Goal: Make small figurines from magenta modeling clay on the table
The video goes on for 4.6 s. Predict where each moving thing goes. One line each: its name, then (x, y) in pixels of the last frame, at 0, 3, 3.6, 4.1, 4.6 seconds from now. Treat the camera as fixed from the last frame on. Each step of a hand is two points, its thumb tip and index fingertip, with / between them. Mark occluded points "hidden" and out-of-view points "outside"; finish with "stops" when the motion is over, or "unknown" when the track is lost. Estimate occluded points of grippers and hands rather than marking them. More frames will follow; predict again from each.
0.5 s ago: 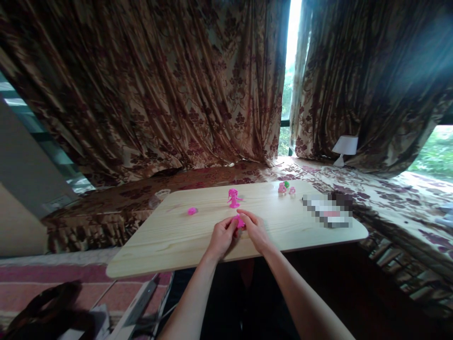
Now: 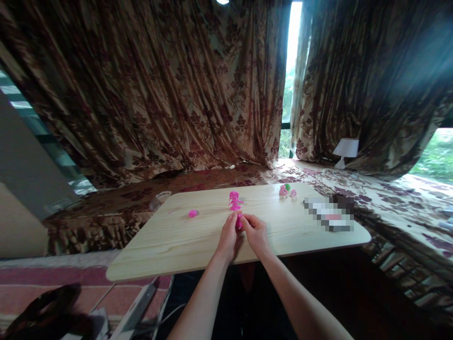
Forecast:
left hand: (238, 216)/(241, 212) (217, 218)/(221, 205) (212, 214)/(221, 203) (211, 215)/(223, 204) (205, 220)/(214, 206)
right hand: (243, 218)/(238, 217) (204, 243)/(203, 218) (213, 223)/(214, 206) (211, 240)/(207, 218) (201, 249)/(202, 221)

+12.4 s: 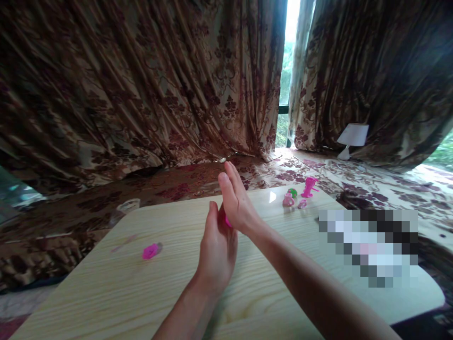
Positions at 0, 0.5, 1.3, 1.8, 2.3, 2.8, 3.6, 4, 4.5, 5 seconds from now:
small lump of magenta clay: (228, 222) (201, 255) (224, 231) (232, 215) (232, 221) stops
left hand: (209, 197)/(228, 187) (188, 213)/(213, 194) (201, 222)/(226, 204) (238, 218)/(235, 212) (235, 226)/(236, 218) (235, 226)/(237, 227) (234, 227)/(234, 229) stops
right hand: (214, 191)/(221, 169) (189, 233)/(199, 190) (224, 204)/(225, 180) (246, 208)/(240, 206) (237, 223)/(227, 217) (236, 219)/(229, 214) (240, 222)/(229, 216) stops

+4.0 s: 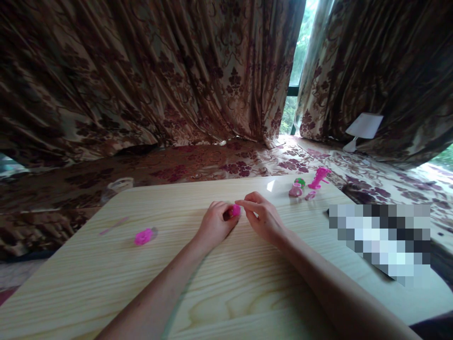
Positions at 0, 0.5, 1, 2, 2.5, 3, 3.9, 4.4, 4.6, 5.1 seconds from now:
small lump of magenta clay: (236, 210) (236, 211) (234, 210) (236, 210) (235, 204) (238, 207) (239, 209) (243, 215) (243, 216) (240, 211)
left hand: (239, 214)/(239, 214) (239, 214)/(239, 213) (238, 214)/(238, 215) (238, 214)/(240, 209) (238, 209)/(237, 201) (236, 208)/(239, 204) (235, 208)/(235, 203) (238, 213)/(242, 213) (238, 214)/(241, 217) (235, 213)/(239, 212)
right hand: (248, 209)/(234, 203) (248, 210)/(234, 201) (249, 210)/(234, 201) (249, 211)/(235, 202) (241, 216)/(235, 203) (242, 212)/(238, 207) (241, 214)/(239, 207) (240, 222)/(237, 214) (241, 221)/(235, 218) (240, 218)/(239, 199)

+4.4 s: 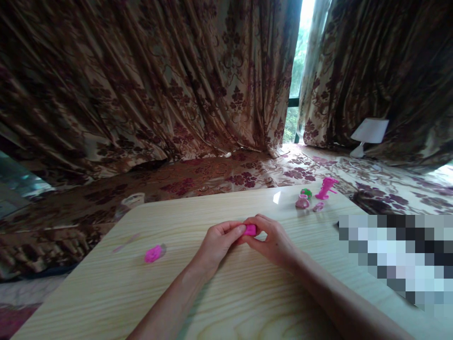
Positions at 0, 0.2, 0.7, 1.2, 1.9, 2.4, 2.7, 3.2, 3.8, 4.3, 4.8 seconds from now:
small lump of magenta clay: (250, 230) (250, 231) (247, 226) (248, 222) (257, 240) hidden hidden hidden (244, 251) (244, 223) (239, 231)
left hand: (245, 228)/(249, 228) (245, 230)/(248, 232) (242, 229)/(246, 227) (241, 222)/(251, 220) (239, 229)/(243, 228) (209, 212)/(220, 212) (209, 211)/(220, 212) (207, 211)/(220, 210) (209, 212)/(221, 211) (244, 233)/(245, 218) (243, 235)/(247, 234)
right hand: (247, 238)/(243, 229) (248, 237)/(242, 233) (247, 234)/(246, 213) (253, 222)/(247, 220) (258, 243)/(255, 228) (242, 236)/(245, 216) (241, 241)/(242, 219) (232, 268)/(226, 235) (240, 257)/(236, 232) (244, 221)/(243, 214) (243, 227)/(235, 220)

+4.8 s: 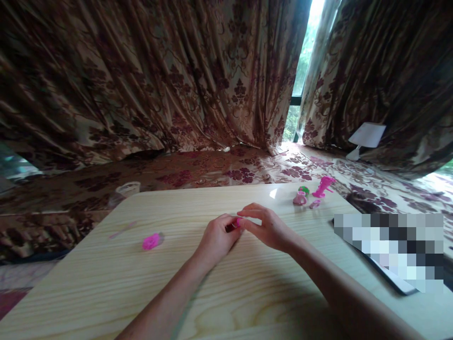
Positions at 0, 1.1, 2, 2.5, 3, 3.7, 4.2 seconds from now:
small lump of magenta clay: (239, 223) (234, 213) (246, 219) (245, 227) (246, 229) (243, 232) (240, 212)
left hand: (243, 227)/(246, 226) (237, 214)/(239, 210) (248, 225)/(252, 213) (249, 232)/(246, 237) (250, 233)/(246, 237) (252, 234)/(246, 239) (240, 213)/(247, 213)
right hand: (244, 218)/(236, 211) (245, 215)/(241, 204) (253, 221)/(252, 212) (250, 227)/(244, 227) (240, 198)/(238, 186) (241, 196)/(239, 186) (247, 215)/(240, 210)

